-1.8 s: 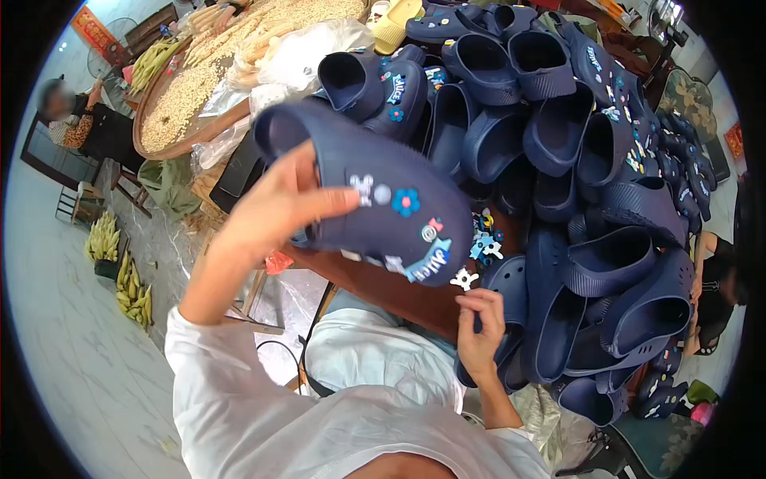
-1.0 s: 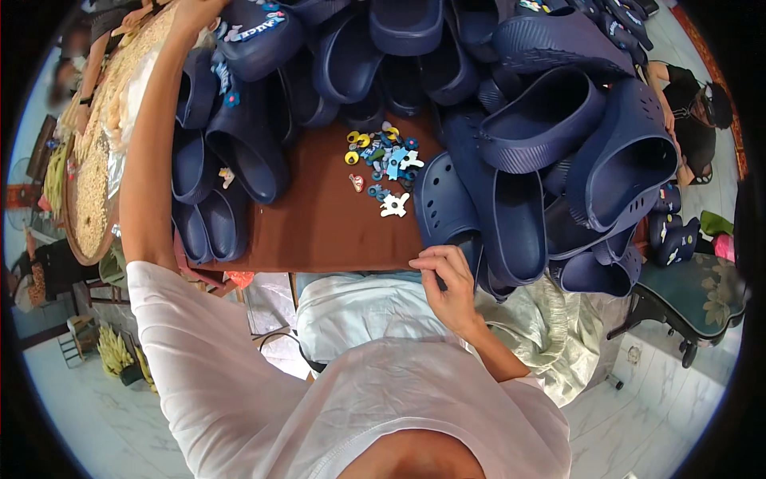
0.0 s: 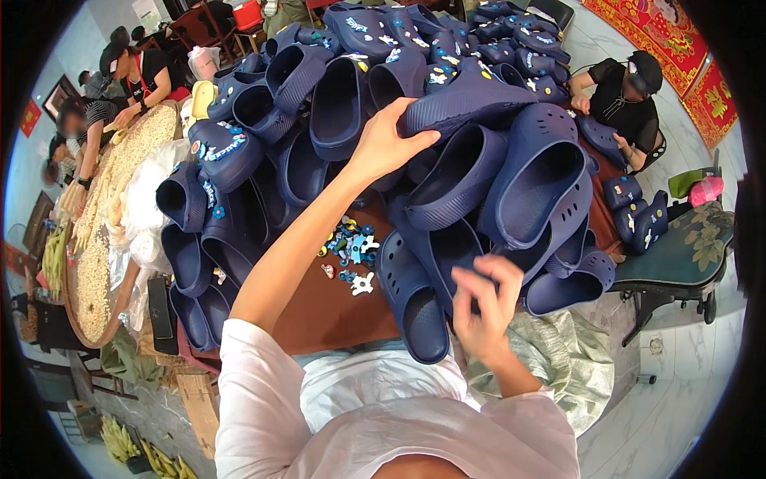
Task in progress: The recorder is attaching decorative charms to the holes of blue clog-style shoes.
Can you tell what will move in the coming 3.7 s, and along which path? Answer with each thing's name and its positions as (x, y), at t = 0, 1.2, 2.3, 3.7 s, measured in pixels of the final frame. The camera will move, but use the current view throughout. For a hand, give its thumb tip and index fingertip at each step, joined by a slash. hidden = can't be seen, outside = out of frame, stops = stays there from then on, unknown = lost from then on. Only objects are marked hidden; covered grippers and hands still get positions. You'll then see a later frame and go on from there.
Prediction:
navy clog with holes: (469, 101) (281, 331) (315, 315) (319, 315)
left hand: (437, 138)/(421, 110) (291, 418)/(271, 401) (335, 340)/(330, 324) (322, 301)/(321, 282)
right hand: (460, 284)/(456, 273) (353, 318)/(341, 301) (375, 276)/(367, 268) (352, 279)/(353, 272)

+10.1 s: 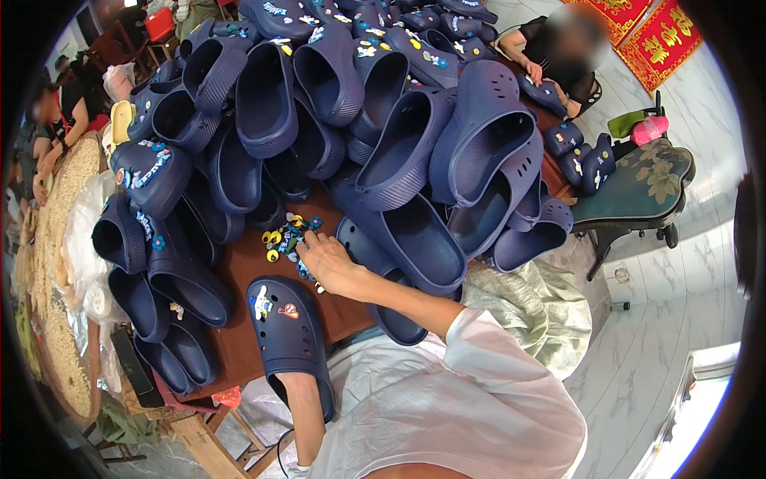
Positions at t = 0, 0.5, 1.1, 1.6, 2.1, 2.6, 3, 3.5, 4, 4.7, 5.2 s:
red and white charm: (288, 311) (286, 306) (282, 306) (279, 307) (292, 297) (287, 295) (279, 300) (277, 299) (276, 297) (278, 292) (279, 290)
white cartoon dog charm: (262, 303) (258, 298) (254, 297) (251, 300) (263, 289) (258, 290) (252, 295) stops
blue Alice lettering charm: hidden hidden (269, 302) (267, 300) (300, 278) (304, 312) (292, 317) (295, 323) (294, 322) (305, 317) (307, 318)
left hand: (266, 313)/(275, 294) (263, 317)/(272, 296) (264, 322)/(271, 304) (282, 308)/(287, 299) (268, 315)/(273, 295) (267, 325)/(274, 307) (270, 339)/(275, 321) (266, 349)/(275, 330) (287, 342)/(291, 333) (305, 335)/(299, 325) (315, 333)/(304, 319)
right hand: (313, 267)/(306, 253) (308, 258)/(299, 246) (277, 297)/(274, 292) (277, 294)/(276, 290) (310, 276)/(302, 272) (310, 314)/(311, 310) (302, 314)/(299, 311) (298, 326)/(304, 324) (301, 324)/(303, 318) (314, 320)/(311, 309) (307, 323)/(302, 305)

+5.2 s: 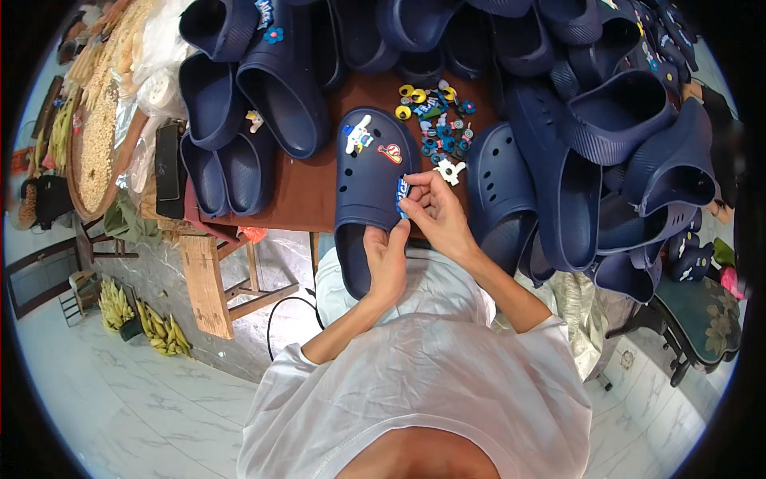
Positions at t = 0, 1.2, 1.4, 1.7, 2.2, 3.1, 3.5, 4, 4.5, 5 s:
navy clog with holes: (372, 194) (375, 193) (380, 195) (379, 191) (372, 199) (365, 205) (364, 216) (378, 207) stops
red and white charm: (390, 152) (391, 153) (393, 153) (399, 161) hidden hidden hidden hidden (393, 172) (396, 170)
white cartoon dog charm: (358, 135) (359, 134) (362, 135) (370, 138) (396, 137) (422, 145) (409, 158) (386, 154) (368, 147) (371, 145)
blue Alice lettering charm: (402, 198) (405, 195) (407, 195) (410, 206) (415, 216) hidden hidden (404, 241) (394, 218) (397, 216)
blue flower charm: hidden hidden hidden hidden (406, 175) (399, 186) (388, 200) (365, 190) (348, 181) (350, 180)
left hand: (403, 219)/(396, 197) (349, 196)/(366, 174) (341, 190)/(359, 167) (347, 195)/(364, 172) (368, 196)/(381, 172) (392, 212)/(386, 191) (389, 229)/(389, 206) (352, 209)/(370, 192) (335, 197)/(352, 180) (336, 193)/(354, 174)
right hand: (399, 204)/(404, 182) (454, 153)/(455, 133) (447, 155)/(453, 137) (456, 149)/(456, 134) (414, 176)/(408, 164) (407, 189)/(409, 177) (392, 198)/(399, 188) (394, 204)/(386, 184) (448, 135)/(454, 125) (454, 136)/(455, 120)

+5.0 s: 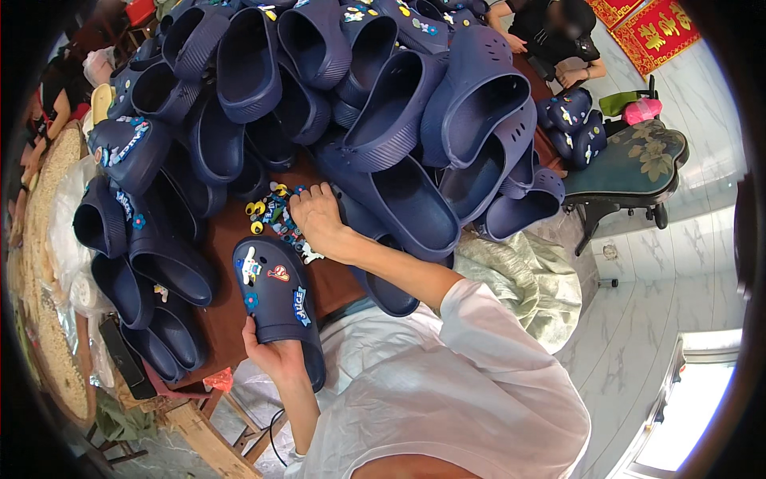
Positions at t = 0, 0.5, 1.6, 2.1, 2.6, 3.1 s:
right hand: (308, 218)/(301, 205) (263, 313)/(255, 307) (256, 318)/(254, 310) (262, 317)/(259, 312) (273, 315)/(259, 300) (267, 314)/(252, 298)

